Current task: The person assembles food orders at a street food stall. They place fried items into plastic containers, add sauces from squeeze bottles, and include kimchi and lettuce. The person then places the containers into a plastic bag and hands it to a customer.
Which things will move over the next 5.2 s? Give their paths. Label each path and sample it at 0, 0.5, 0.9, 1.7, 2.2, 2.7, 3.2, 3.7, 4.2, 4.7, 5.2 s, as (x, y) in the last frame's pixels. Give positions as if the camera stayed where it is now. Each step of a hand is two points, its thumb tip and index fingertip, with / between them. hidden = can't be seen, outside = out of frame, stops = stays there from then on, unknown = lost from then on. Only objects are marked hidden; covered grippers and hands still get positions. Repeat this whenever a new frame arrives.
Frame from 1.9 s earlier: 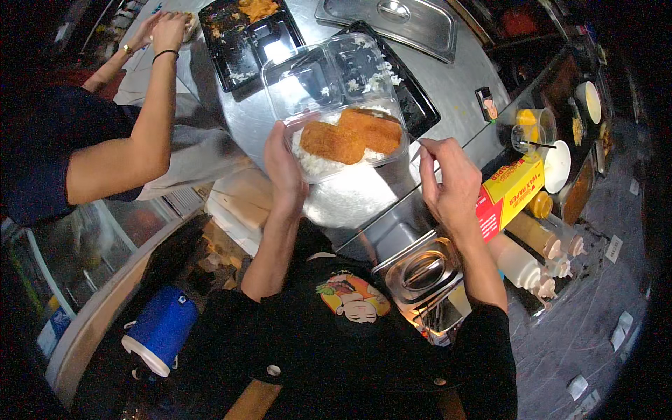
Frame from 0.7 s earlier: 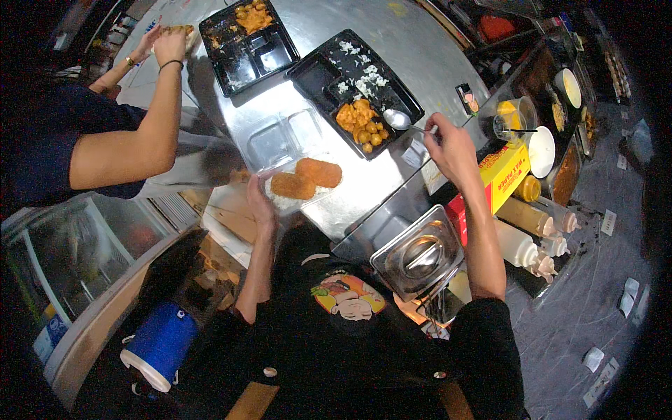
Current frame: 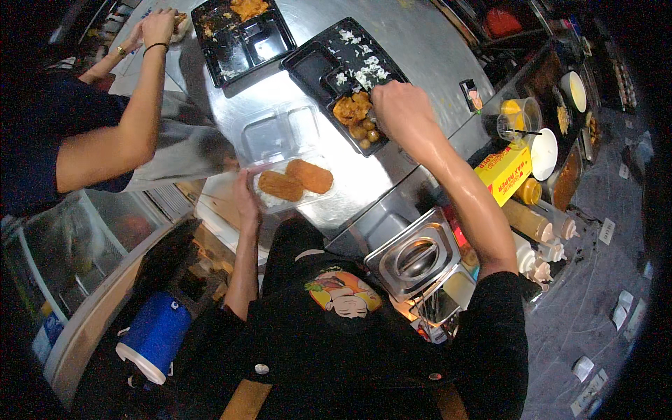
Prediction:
clear clamshell container with rice and cutlets: (288, 163) (289, 163) (290, 168) (298, 177) (309, 156) (305, 155) (309, 154) stops
metal spoon: (382, 115) (369, 111) (371, 108) (378, 105) (385, 101) (381, 102) (350, 137) (383, 104) (382, 104) (387, 111) (388, 108)
portion of orange fried slices: (352, 107) (352, 107) (352, 107) (352, 107) (352, 107) (358, 104) (336, 148) (343, 149) stops
left hand: (243, 170)/(259, 170) (242, 170)/(262, 169) (243, 174)/(255, 174) (306, 135)/(300, 133) (291, 116)/(287, 103) (264, 118)/(266, 114) (268, 117)/(268, 114) (269, 117)/(271, 111) stops
right hand: (385, 107)/(388, 105) (383, 113)/(386, 108) (386, 108)/(387, 100) (393, 104)/(394, 97) (402, 103)/(404, 98) (393, 101)/(394, 97) (382, 144)/(381, 137) (400, 108)/(404, 104) (402, 111)/(408, 108) (400, 111)/(405, 108) (415, 115)/(420, 111)

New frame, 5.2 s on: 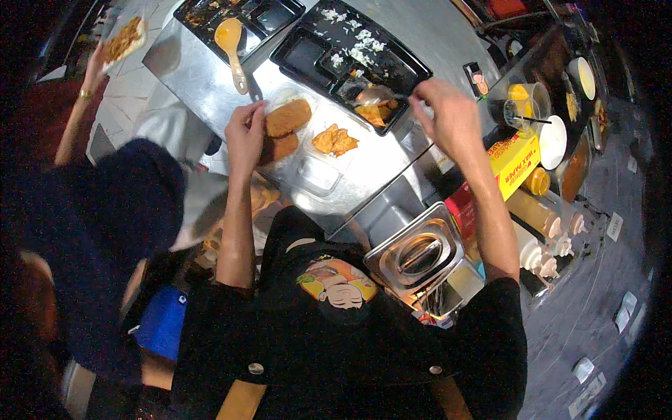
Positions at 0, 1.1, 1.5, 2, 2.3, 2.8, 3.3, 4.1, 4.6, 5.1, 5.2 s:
metal spoon: (384, 96) (394, 109) (393, 108) (384, 117) (414, 97) (401, 95) (401, 102) (391, 84) (395, 111) (372, 102) (393, 87)
right hand: (414, 102)/(420, 98) (411, 113)/(411, 103) (412, 103)/(416, 98) (414, 117)/(417, 113) (442, 97)/(445, 95) (411, 94)/(415, 95) (419, 97)/(417, 91) (424, 104)/(420, 90) (410, 114)/(409, 108) (408, 120)/(405, 105) (427, 107)/(424, 93)

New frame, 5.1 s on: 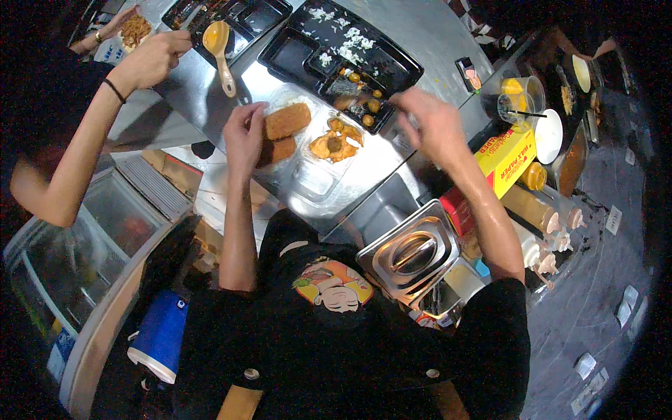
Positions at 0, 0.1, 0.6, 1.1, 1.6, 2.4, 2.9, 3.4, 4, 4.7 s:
clear clamshell container with rice and cutlets: (302, 147) (304, 147) (304, 147) (303, 148) (302, 148) (302, 147) (300, 149) (301, 148) (300, 147) (301, 163)
metal spoon: (362, 101) (384, 84) (388, 100) (365, 127) (384, 111) (382, 88) (380, 108) (363, 134) (366, 87) (336, 129)
left hand: (260, 110)/(263, 104) (261, 110)/(263, 104) (261, 109)/(263, 104) (260, 109)/(263, 104) (261, 108)/(265, 103) (261, 109)/(265, 104) (261, 111)/(268, 106) (261, 110)/(267, 105) (261, 110)/(266, 106) (248, 126)/(247, 114)
right hand: (399, 118)/(396, 103) (419, 104)/(415, 90) (411, 104)/(411, 97) (399, 135)/(396, 119) (406, 116)/(407, 109) (410, 107)/(407, 96) (403, 99)/(402, 90) (395, 143)/(385, 128) (392, 100)/(393, 93) (371, 143)/(370, 131)

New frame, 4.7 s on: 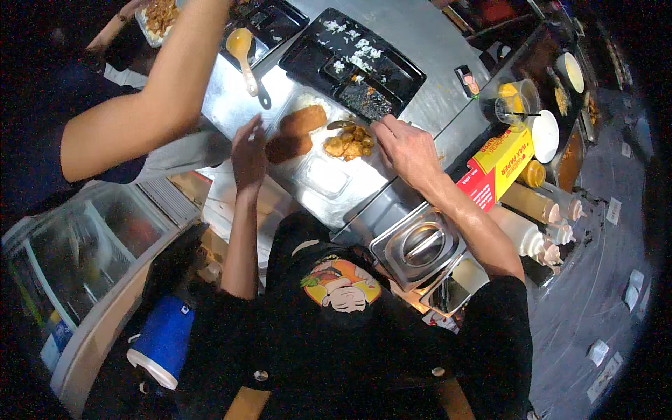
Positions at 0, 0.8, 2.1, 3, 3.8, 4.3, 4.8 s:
metal spoon: (350, 125) (417, 113) (378, 72) stops
square steel pan lid: (419, 246) (419, 246) (349, 190) (338, 184) (347, 187) (344, 179) (354, 182)
left hand: (265, 125)/(264, 114) (266, 156)/(263, 148) (355, 199)/(360, 166) (341, 192)/(350, 175) (346, 207)/(356, 189) (350, 196)/(360, 180) (345, 205)/(356, 191)
right hand: (381, 139)/(380, 128) (442, 125)/(440, 118) (445, 276)/(447, 268) (400, 291)/(429, 274) (421, 262)/(447, 253) (408, 266)/(429, 254) (414, 277)/(447, 265)

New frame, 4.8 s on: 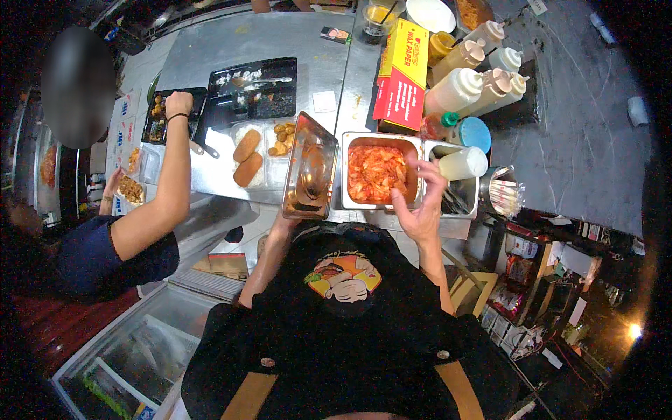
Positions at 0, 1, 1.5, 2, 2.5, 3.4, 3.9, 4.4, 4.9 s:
square steel pan lid: (311, 166) (394, 168) (388, 167) (388, 167) (388, 167) (388, 167) (388, 167) (386, 170) (383, 171)
left hand: (314, 186)/(317, 171) (394, 153)/(404, 137) (407, 77)/(414, 63) (415, 88)/(427, 69) (420, 62)/(427, 46) (320, 145)/(324, 130) (371, 178)/(379, 161) (370, 181)/(378, 169) (143, 324)/(163, 270)
right hand: (391, 196)/(410, 165) (532, 87)/(533, 82) (513, 65)/(523, 58) (498, 91)/(520, 77) (519, 110)/(529, 91) (360, 253)/(350, 233) (382, 237)/(378, 222) (369, 224)/(369, 211) (354, 220)/(345, 209)

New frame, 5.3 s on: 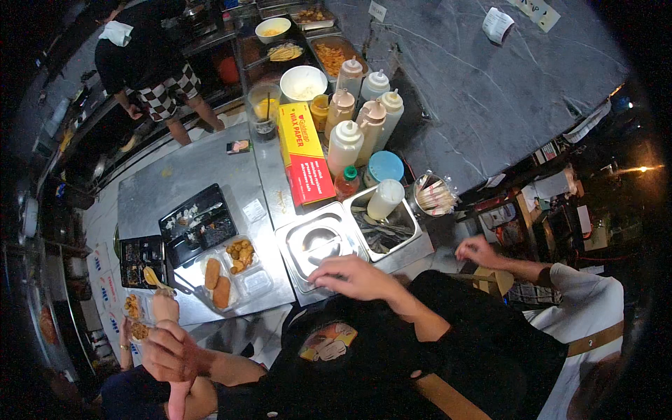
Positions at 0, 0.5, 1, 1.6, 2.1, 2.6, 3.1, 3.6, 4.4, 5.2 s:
square steel pan lid: (320, 244) (320, 244) (320, 244) (320, 244) (320, 244) (332, 236) (237, 241) (289, 223) (331, 227) (331, 226)
squeeze bottle of dark brown sauce: (350, 80) (355, 72) (279, 140) (258, 204) (298, 353) (391, 395) (469, 331) (478, 315) (255, 219) (231, 242)
left hand: (184, 415)/(183, 371) (254, 411)/(267, 357) (280, 252)/(227, 227) (253, 327)/(248, 321) (248, 327)/(246, 320) (326, 237)/(328, 228) (283, 348)/(296, 328) (306, 235)/(299, 222) (340, 235)/(333, 223) (346, 238)/(336, 228)
right hand: (326, 273)/(319, 268) (351, 72)/(359, 58) (311, 139)/(273, 82) (369, 191)/(207, 97) outside/(250, 399) outside (546, 360)/(547, 318) (546, 344)/(549, 285) (271, 242)/(233, 217) (238, 276)/(211, 278)

